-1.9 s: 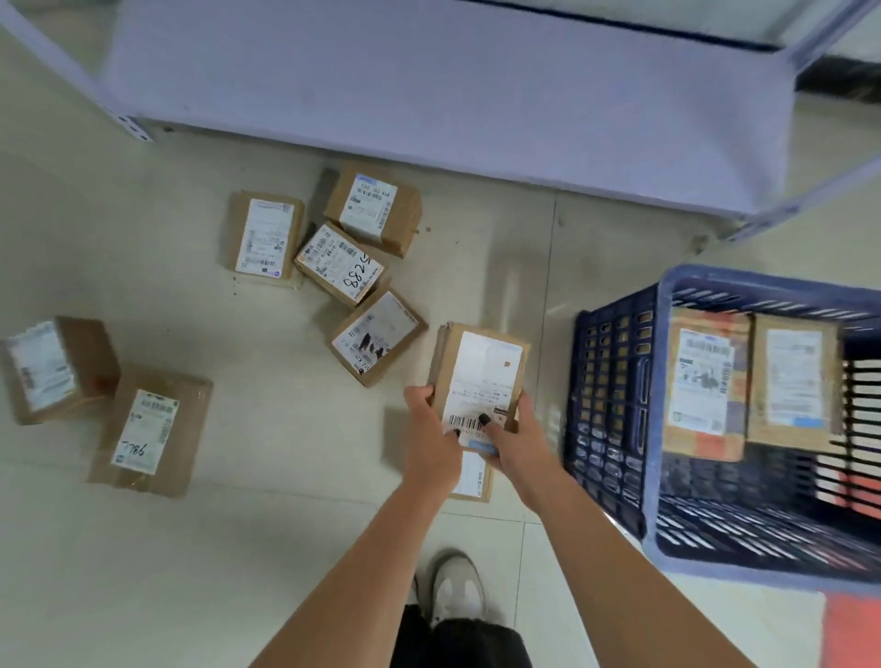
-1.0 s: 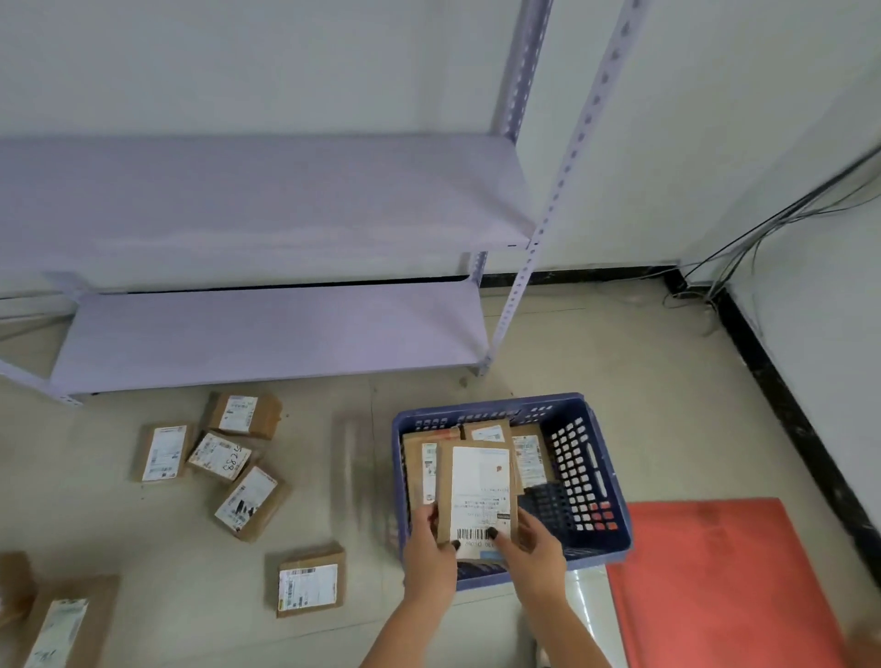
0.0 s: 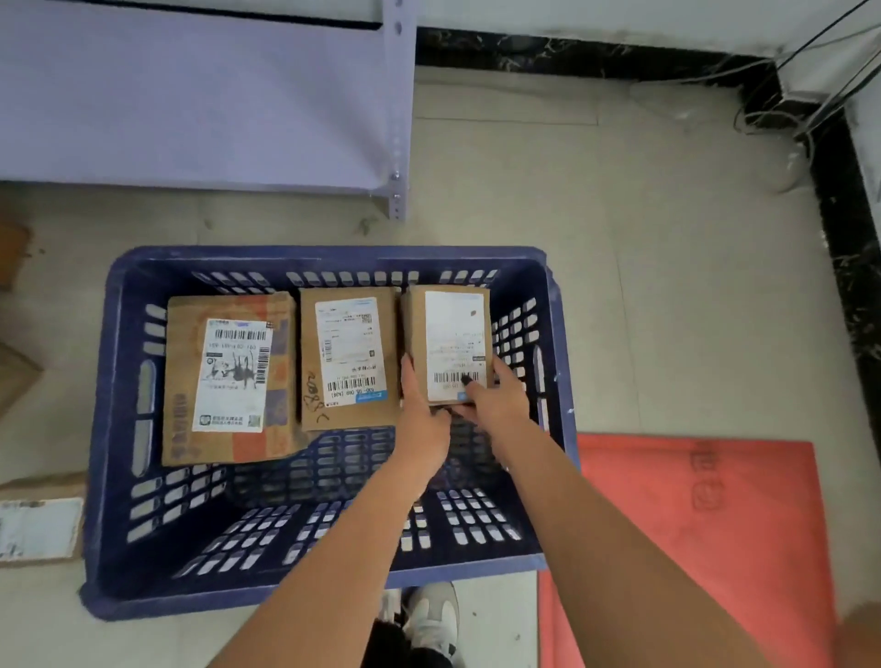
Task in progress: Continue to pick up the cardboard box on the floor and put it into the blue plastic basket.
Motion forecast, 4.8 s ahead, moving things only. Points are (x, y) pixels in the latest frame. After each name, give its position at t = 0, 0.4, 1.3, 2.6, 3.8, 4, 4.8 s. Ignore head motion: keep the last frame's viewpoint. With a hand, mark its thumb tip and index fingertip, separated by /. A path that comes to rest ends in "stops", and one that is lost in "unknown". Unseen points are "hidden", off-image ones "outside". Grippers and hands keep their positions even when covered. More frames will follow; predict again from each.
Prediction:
cardboard box with black-scribbled label: (14, 379) (14, 379) (14, 379) (14, 379) outside outside (177, 549)
left hand: (444, 417)/(410, 356) (417, 397)/(409, 349) outside outside outside outside outside
right hand: (468, 388)/(477, 355) (455, 387)/(472, 350) outside outside outside outside outside/(229, 557)

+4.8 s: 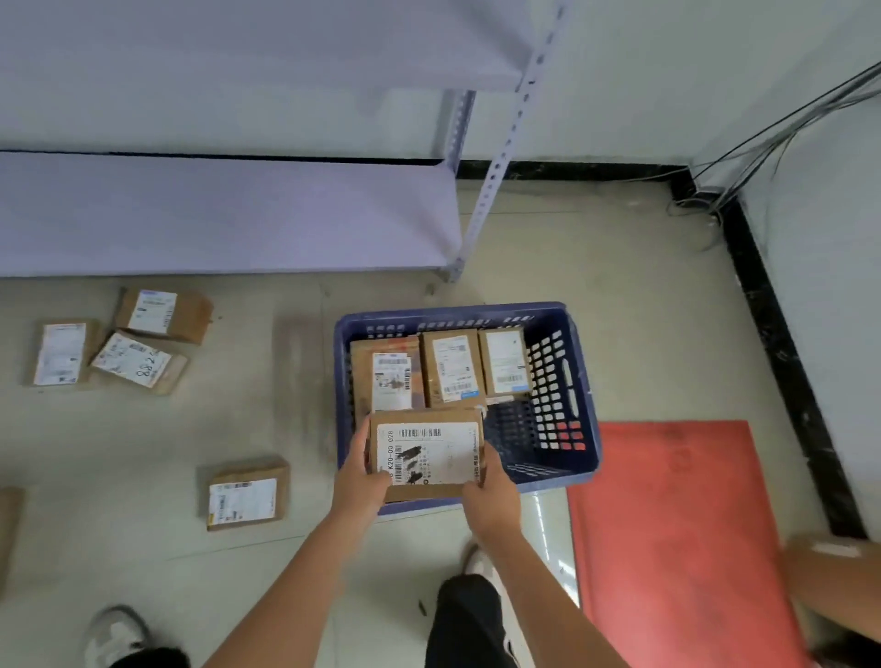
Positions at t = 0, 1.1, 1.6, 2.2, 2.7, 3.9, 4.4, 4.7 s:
cardboard box with black-scribbled label: (427, 453) (521, 428) (507, 424) (517, 429) stops
cardboard box with purple-marked 530 label: (162, 313) (162, 313) (162, 313) (162, 313) (162, 313) (162, 313) (149, 309) (65, 301)
left hand: (390, 474)/(369, 415) (510, 449)/(491, 420) (494, 445)/(478, 418) (466, 450)/(458, 426) (239, 441)/(236, 414) (107, 330)/(93, 306) (118, 312)/(108, 302) (24, 318)/(7, 314)
right hand: (474, 486)/(473, 438) (546, 440)/(554, 417) (527, 430)/(535, 423) (521, 432)/(525, 410) (373, 397)/(385, 356) (136, 324)/(174, 300) (150, 323)/(182, 306) (70, 304)/(118, 267)

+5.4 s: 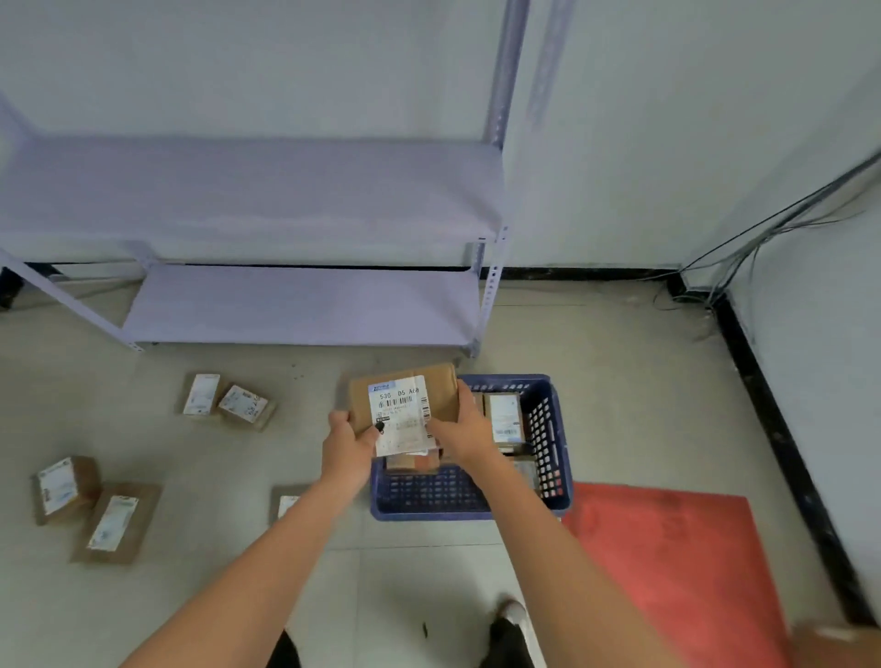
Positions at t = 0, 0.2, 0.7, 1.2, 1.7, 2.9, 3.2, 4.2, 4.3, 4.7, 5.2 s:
cardboard box with purple-marked 530 label: (403, 410) (487, 442) (548, 461) (517, 464) (514, 473) stops
left hand: (371, 426)/(360, 415) (457, 463)/(439, 453) (521, 472)/(500, 450) (497, 478)/(484, 450) (494, 483)/(488, 473) outside outside outside outside outside (52, 508)/(44, 500)
right hand: (427, 421)/(458, 377) (524, 449)/(542, 403) (580, 477)/(587, 442) (534, 477)/(546, 453) (537, 487)/(543, 456) (110, 582)/(185, 509) outside/(40, 527) outside outside outside/(26, 477) (42, 504)/(65, 487)

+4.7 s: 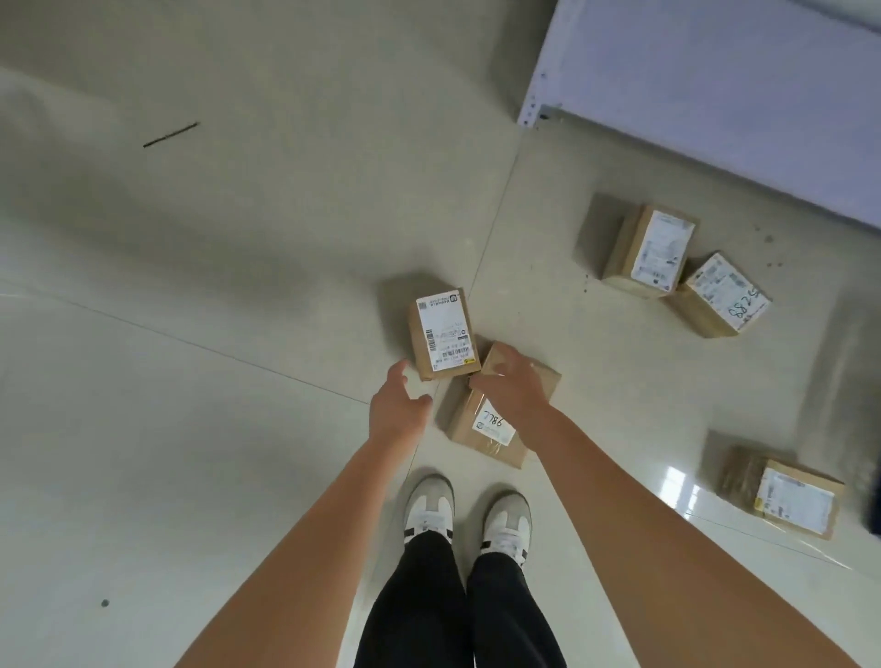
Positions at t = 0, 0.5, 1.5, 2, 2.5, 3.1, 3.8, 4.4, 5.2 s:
cardboard box with yellow-cornered QR label: (443, 332) (437, 328) outside hidden hidden outside outside outside outside
left hand: (420, 394)/(402, 356) (449, 369)/(425, 347) outside unknown
right hand: (472, 380)/(491, 341) (449, 366)/(464, 342) unknown

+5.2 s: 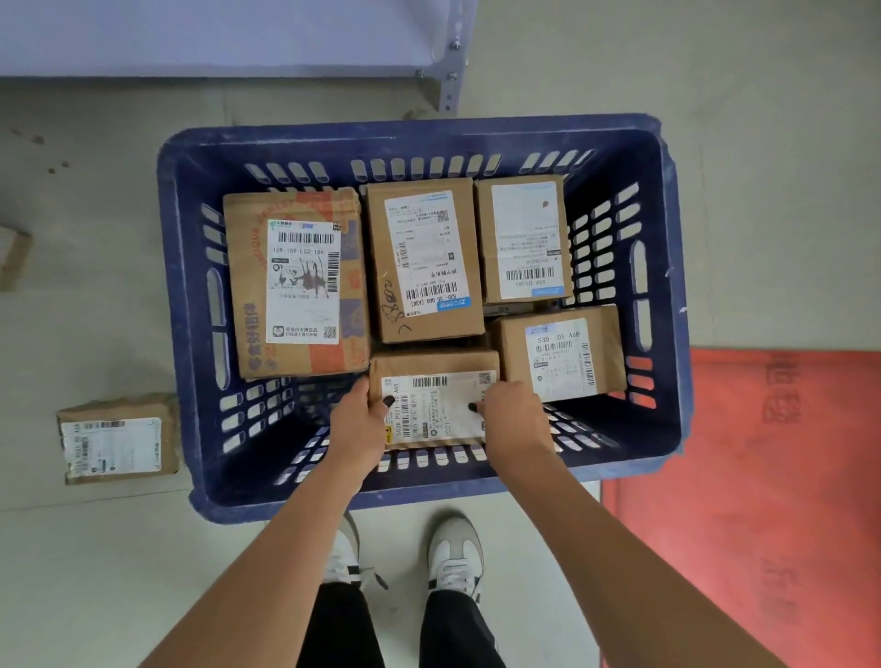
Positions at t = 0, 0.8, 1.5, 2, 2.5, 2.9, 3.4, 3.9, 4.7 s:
cardboard box with yellow-cornered QR label: (435, 401) (423, 397) (417, 400) (412, 389) (416, 389) (418, 390) (419, 393) (430, 388) (430, 388)
left hand: (379, 400)/(387, 390) (357, 402)/(373, 390) (369, 400)/(373, 403) (370, 384)/(376, 387) (378, 416)/(364, 373) (379, 416)/(372, 398) (381, 416)/(372, 408) (352, 435)/(353, 420) outside
right hand: (500, 420)/(496, 410) (480, 409)/(480, 405) (476, 414)/(456, 384) (447, 402)/(399, 364) (473, 407)/(414, 368) (460, 406)/(409, 377) (456, 423)/(448, 398) (425, 452)/(434, 415) outside

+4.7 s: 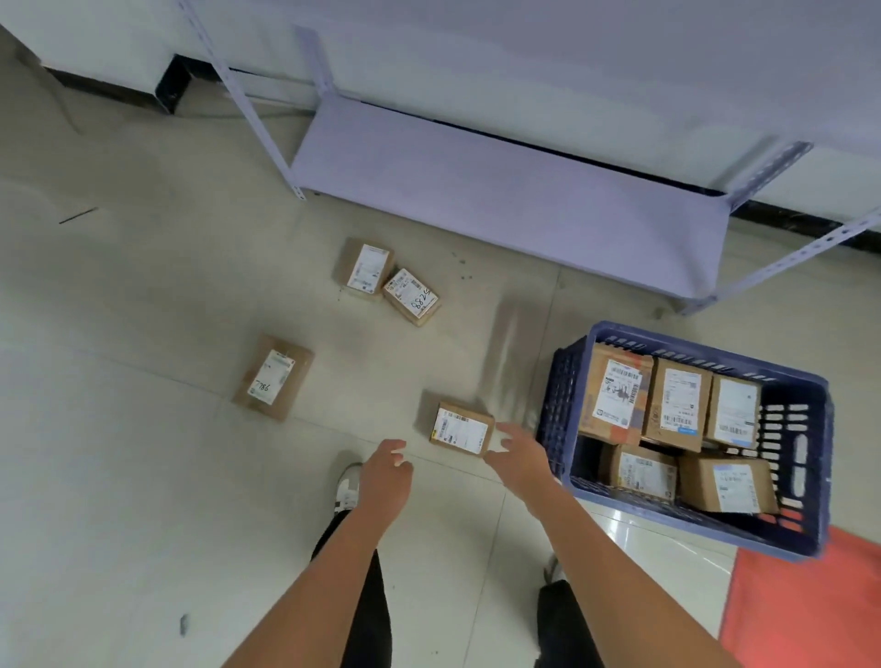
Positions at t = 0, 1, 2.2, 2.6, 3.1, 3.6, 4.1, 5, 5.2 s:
taped cardboard box with yellow-cornered label: (461, 428) (461, 428) (552, 404) (662, 492) (630, 475) (639, 479) (673, 485) (662, 474) (663, 475)
left hand: (399, 467)/(405, 448) (381, 438)/(388, 424) (527, 421)/(519, 390) (659, 497)/(642, 481) (615, 489)/(605, 465) (624, 495)/(609, 467) (659, 510)/(653, 477) (645, 483)/(635, 466) (640, 479)/(626, 463)
right hand: (487, 456)/(495, 425) (453, 454)/(473, 440) (569, 428)/(585, 413) (695, 526)/(701, 505) (664, 503)/(666, 479) (666, 508)/(679, 487) (695, 506)/(701, 497) stops

